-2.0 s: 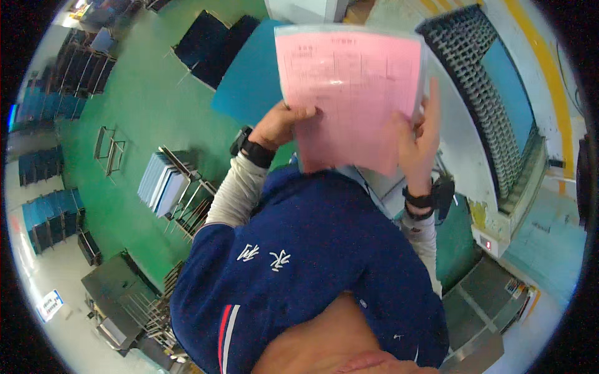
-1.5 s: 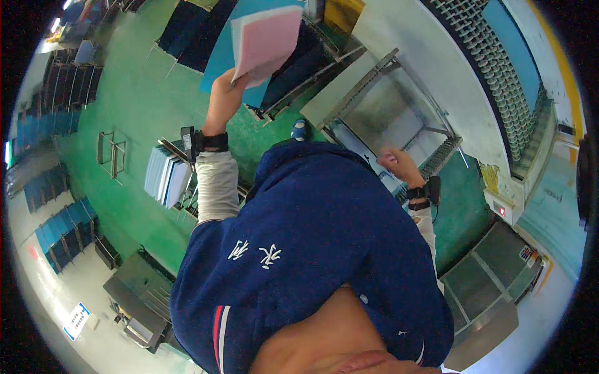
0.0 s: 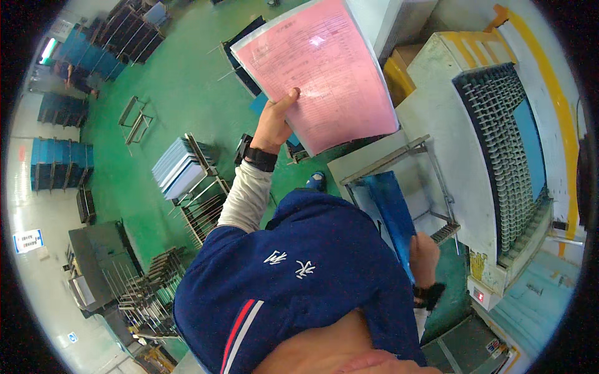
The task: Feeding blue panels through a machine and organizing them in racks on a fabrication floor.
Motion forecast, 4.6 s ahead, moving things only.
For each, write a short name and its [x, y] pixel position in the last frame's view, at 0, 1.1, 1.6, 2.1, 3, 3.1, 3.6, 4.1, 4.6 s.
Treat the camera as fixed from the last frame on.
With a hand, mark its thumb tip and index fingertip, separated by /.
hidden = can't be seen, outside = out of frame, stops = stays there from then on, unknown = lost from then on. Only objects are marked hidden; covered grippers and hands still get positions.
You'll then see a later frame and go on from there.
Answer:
pink paperwork in plastic sleeve: [320, 79] [315, 77] [300, 61] outside hidden hidden hidden hidden hidden
blue panel: [393, 215] [513, 203] [513, 174] [517, 173] [537, 163] stops
left hand: [295, 93]/[300, 85] [294, 101]/[298, 92] [282, 78]/[286, 69] [290, 60]/[297, 55] [296, 153]/[300, 153] [300, 156]/[302, 156] [309, 156]/[311, 158] [308, 159]/[308, 161] [306, 164]/[304, 164]
right hand: [414, 238]/[417, 244] [492, 232]/[492, 229] [497, 211]/[494, 206] [493, 212]/[492, 206] [496, 192]/[494, 191] [484, 195]/[480, 195] [380, 233]/[382, 229] stops

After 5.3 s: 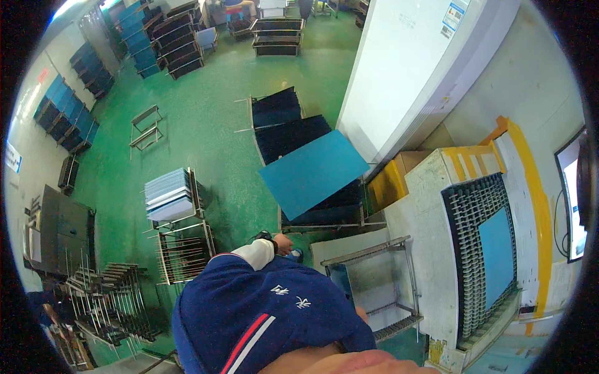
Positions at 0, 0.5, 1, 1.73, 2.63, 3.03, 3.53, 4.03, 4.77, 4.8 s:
blue panel: [341, 279] [341, 279] [341, 279] [341, 279] [427, 298] [413, 224] [408, 224] [481, 268] [497, 281] [498, 281]
left hand: [294, 243]/[294, 246] [294, 243]/[294, 245] [295, 240]/[296, 246] [294, 248]/[295, 251] [298, 248]/[298, 245] [279, 253]/[281, 255] [268, 272]/[267, 273] [262, 265]/[262, 263] [291, 255]/[290, 254] [291, 255]/[289, 254]
right hand: [345, 315]/[351, 309] [347, 312]/[351, 311] [346, 312]/[351, 312] [348, 313]/[353, 310] [433, 324]/[433, 321] [435, 259]/[447, 253] [438, 255]/[454, 250] [455, 295]/[457, 292] [472, 285]/[470, 280] [472, 284]/[469, 279]

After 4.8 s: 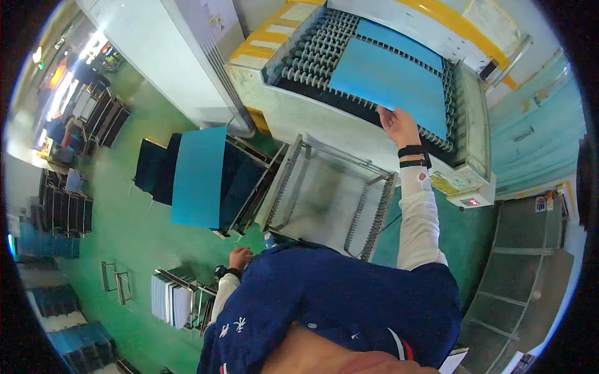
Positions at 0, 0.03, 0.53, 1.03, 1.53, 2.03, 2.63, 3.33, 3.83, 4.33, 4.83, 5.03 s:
blue panel: [391, 84] [391, 83] [390, 78] [388, 54] stops
slotted metal panel rack: [329, 198] [329, 198] [329, 198] [329, 200] [330, 202] [329, 204] [326, 202] [321, 205] [317, 211] [324, 217] [329, 215] [329, 215]
left hand: [247, 248]/[248, 247] [247, 248]/[247, 248] [248, 227]/[249, 228] [264, 220]/[264, 219] [269, 213]/[266, 212] [278, 213]/[273, 204] [270, 210]/[270, 201] [268, 218]/[270, 211] [271, 234]/[269, 225] [276, 244]/[264, 231] stops
right hand: [396, 107]/[390, 106] [396, 107]/[388, 106] [398, 104]/[400, 100] [387, 106]/[395, 96] [393, 138]/[398, 133] [348, 256]/[343, 269] [335, 254]/[326, 257] [331, 258]/[332, 266] [354, 222]/[357, 224] [347, 171]/[358, 173] [359, 172]/[361, 170] [359, 168]/[359, 166]

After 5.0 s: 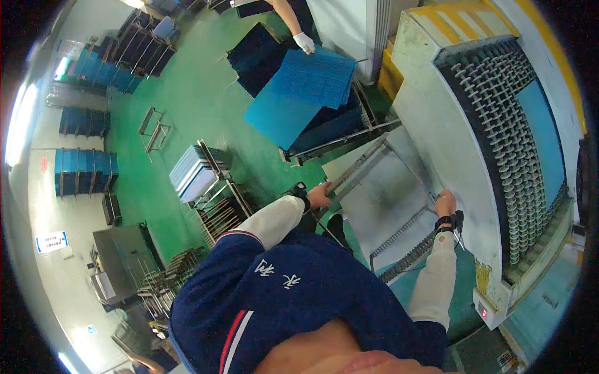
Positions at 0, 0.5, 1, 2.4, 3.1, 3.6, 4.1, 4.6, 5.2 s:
slotted metal panel rack: [384, 208] [385, 206] [377, 211] [175, 249] [148, 293] [130, 328] [129, 325] [134, 317] [140, 315]
left hand: [329, 202]/[328, 182] [334, 199]/[330, 181] [340, 200]/[341, 185] [215, 278]/[207, 277] [192, 307]/[190, 308] [168, 335]/[166, 337] [160, 331]/[159, 331] [167, 326]/[168, 328] [167, 326]/[168, 327]
right hand: [440, 195]/[441, 194] [448, 225]/[451, 224] [417, 255]/[422, 256] [223, 183]/[224, 177] [156, 244]/[155, 240] [128, 287]/[127, 284] [135, 301]/[135, 298] [146, 299]/[144, 294] [153, 301]/[147, 296]

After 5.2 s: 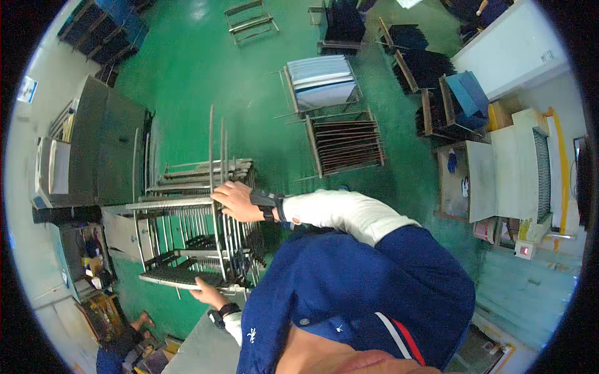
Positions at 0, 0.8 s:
slotted metal panel rack: [185, 238] [235, 216]
left hand: [196, 279]/[189, 281] [307, 154]/[295, 147]
right hand: [227, 211]/[218, 197] [400, 155]/[398, 159]

